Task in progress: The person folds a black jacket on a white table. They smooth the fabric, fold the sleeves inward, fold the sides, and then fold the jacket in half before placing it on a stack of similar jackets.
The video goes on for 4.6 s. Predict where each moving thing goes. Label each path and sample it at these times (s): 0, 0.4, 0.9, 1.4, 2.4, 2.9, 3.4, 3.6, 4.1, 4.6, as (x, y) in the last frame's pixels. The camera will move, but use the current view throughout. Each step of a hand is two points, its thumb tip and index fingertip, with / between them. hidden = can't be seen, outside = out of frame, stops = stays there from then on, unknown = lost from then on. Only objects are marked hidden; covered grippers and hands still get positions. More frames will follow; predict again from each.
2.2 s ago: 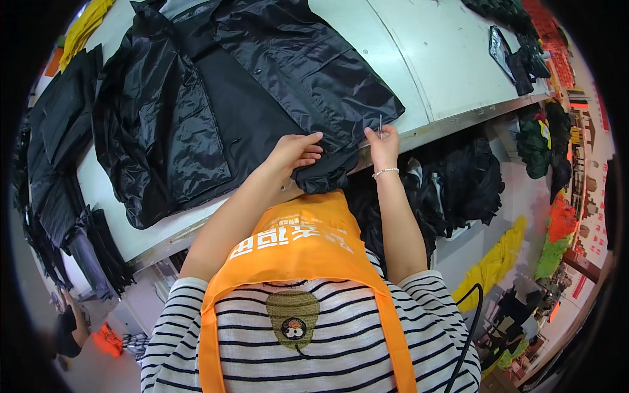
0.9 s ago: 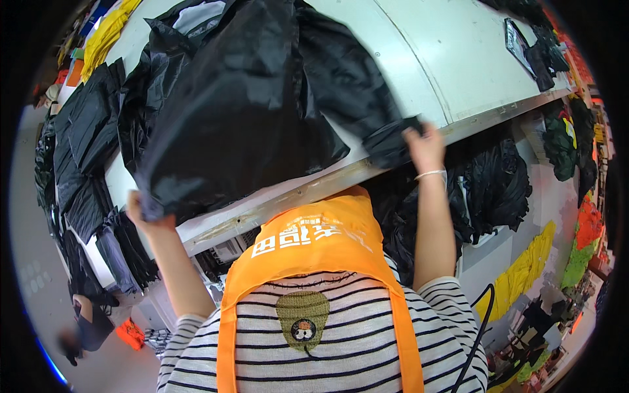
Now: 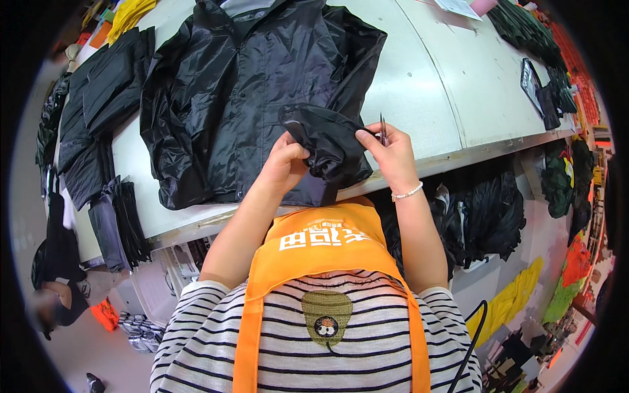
small thread snips: (382, 131) (368, 137) (368, 113) (363, 75) (386, 133) (369, 116) (372, 130) (370, 130) (364, 108) (358, 117)
left hand: (304, 153)/(316, 127) (311, 147)/(322, 121) (320, 161)/(337, 140) (334, 105)/(336, 102) (278, 183)/(276, 180) (312, 136)/(316, 114) (343, 105)/(348, 93) (344, 106)/(347, 92) (346, 116)/(350, 116) (340, 103)/(341, 104)
right hand: (361, 135)/(360, 131) (342, 143)/(350, 132) (347, 111)/(347, 120) (361, 86)/(367, 83) (368, 136)/(372, 129) (356, 128)/(354, 125) (357, 130)/(356, 118) (354, 128)/(355, 119) (353, 110)/(357, 105) (355, 120)/(362, 120)

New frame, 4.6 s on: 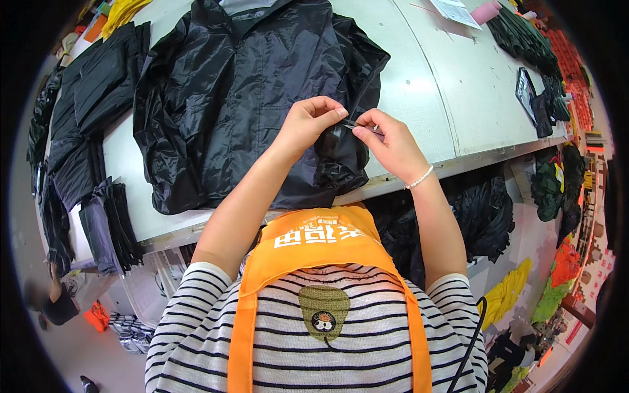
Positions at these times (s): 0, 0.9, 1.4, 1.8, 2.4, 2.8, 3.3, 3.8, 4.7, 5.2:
black jacket: (258, 106) (256, 103) (242, 105) (247, 98) (257, 100) (259, 103) (257, 107) (258, 106) (278, 114) (279, 115)
small thread snips: (360, 128) (380, 132) (389, 112) (422, 123) (435, 130) (460, 138) (467, 176) (450, 190) (400, 195) (400, 193)
left hand: (342, 113)/(343, 113) (270, 190)/(264, 193) (328, 126)/(338, 102) (366, 126)/(362, 114) (376, 154)/(389, 114) (362, 111)/(357, 102) (338, 108)/(328, 116) (326, 140)/(351, 111) (375, 188)/(374, 184) (380, 192)/(379, 188)
right hand: (356, 131)/(363, 131) (357, 135)/(370, 129) (371, 110)/(371, 116) (406, 112)/(406, 127) (424, 130)/(407, 116) (429, 133)/(437, 126) (445, 158)/(458, 159) (436, 178)/(443, 172) (398, 200)/(403, 196) (399, 200)/(403, 198)

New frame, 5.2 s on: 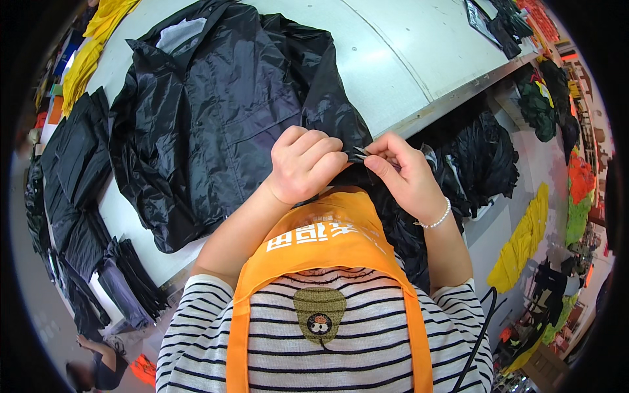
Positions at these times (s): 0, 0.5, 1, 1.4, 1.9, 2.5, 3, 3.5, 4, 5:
black jacket: (221, 126) (222, 126) (231, 119) (232, 117) (229, 120) (228, 123) (227, 123) (226, 125) stops
small thread snips: (366, 154) (387, 144) (390, 129) (393, 131) (393, 126) (384, 127) (380, 135) (368, 137) (344, 143) (336, 145)
left hand: (346, 161)/(341, 157) (344, 160)/(341, 156) (342, 154)/(343, 145) (345, 158)/(351, 148) (349, 155)/(354, 142) (338, 146)/(351, 134) (337, 145)/(350, 131) (332, 145)/(327, 105) (317, 155)/(313, 149) (326, 156)/(323, 151)
right hand: (366, 161)/(373, 158) (363, 157)/(368, 143) (364, 149)/(367, 145) (375, 158)/(377, 163) (368, 147)/(369, 154) (380, 139)/(380, 132) (374, 148)/(381, 140) (367, 148)/(371, 141) (356, 155)/(362, 151) (348, 155)/(353, 147)

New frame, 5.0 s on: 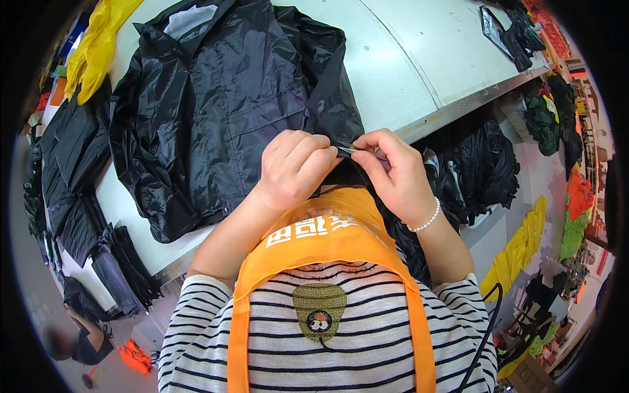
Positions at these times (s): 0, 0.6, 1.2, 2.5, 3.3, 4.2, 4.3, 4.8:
black jacket: (228, 118) (237, 101) (235, 117) (236, 126) (257, 119) (246, 127) stops
small thread snips: (354, 152) (397, 70) (426, 31) stops
left hand: (334, 156)/(332, 151) (328, 167)/(318, 154) (197, 214)/(194, 232) (244, 192)/(252, 186) (293, 155)/(297, 164) (278, 172)/(283, 174) (279, 171)/(283, 174) (286, 183)/(286, 189)
right hand: (356, 157)/(362, 149) (398, 75)/(399, 69) (250, 139)/(235, 118) (331, 114)/(339, 108) (298, 170)/(300, 168) (290, 171)/(293, 175) stops

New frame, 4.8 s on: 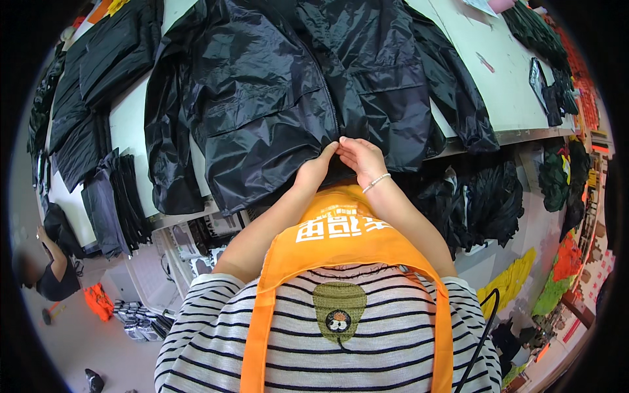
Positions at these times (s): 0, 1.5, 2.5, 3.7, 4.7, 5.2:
black jacket: (313, 86) (292, 94) (265, 65) (279, 75) (285, 91) (303, 75)
left hand: (333, 152)/(327, 159) (301, 147)/(302, 152) (247, 11)/(248, 15) (279, 77)/(275, 92) (221, 145)/(202, 123) (238, 60)/(228, 49)
right hand: (341, 138)/(343, 142) (288, 4)/(296, 2) (249, 24)/(254, 21) (290, 84)/(292, 82) (371, 106)/(384, 83) (353, 39)/(360, 28)

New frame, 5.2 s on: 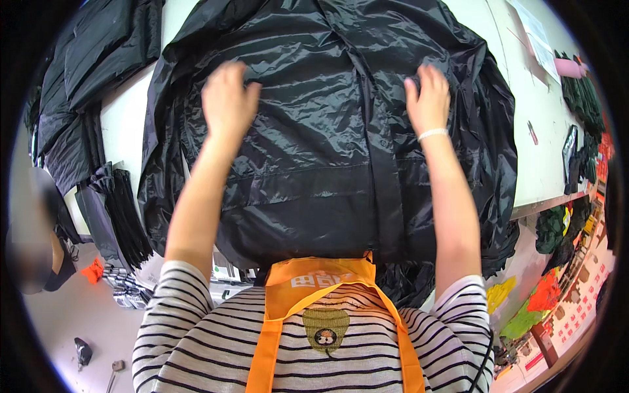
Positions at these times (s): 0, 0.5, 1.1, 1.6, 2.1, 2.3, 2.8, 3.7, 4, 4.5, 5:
black jacket: (339, 123) (343, 133) (333, 129) (333, 131) (352, 151) (348, 151) (351, 157) (350, 128) (364, 171) (290, 339) (369, 351)
left hand: (257, 84)/(244, 67) (345, 141)/(331, 156) (341, 134)/(337, 150) (330, 230)/(326, 241) (345, 234)/(350, 236) (346, 232)/(348, 236) (349, 238)/(351, 238) (304, 240)/(295, 262) (416, 119)/(389, 109) unknown
right hand: (409, 81)/(422, 68) (356, 153)/(359, 148) (339, 149)/(345, 150) (340, 108)/(353, 112) (380, 240)/(380, 230) (379, 242)/(378, 234) (364, 245)/(363, 239) (472, 80)/(477, 67) (421, 191)/(409, 156) (372, 117)/(369, 108) (522, 256)/(531, 238)

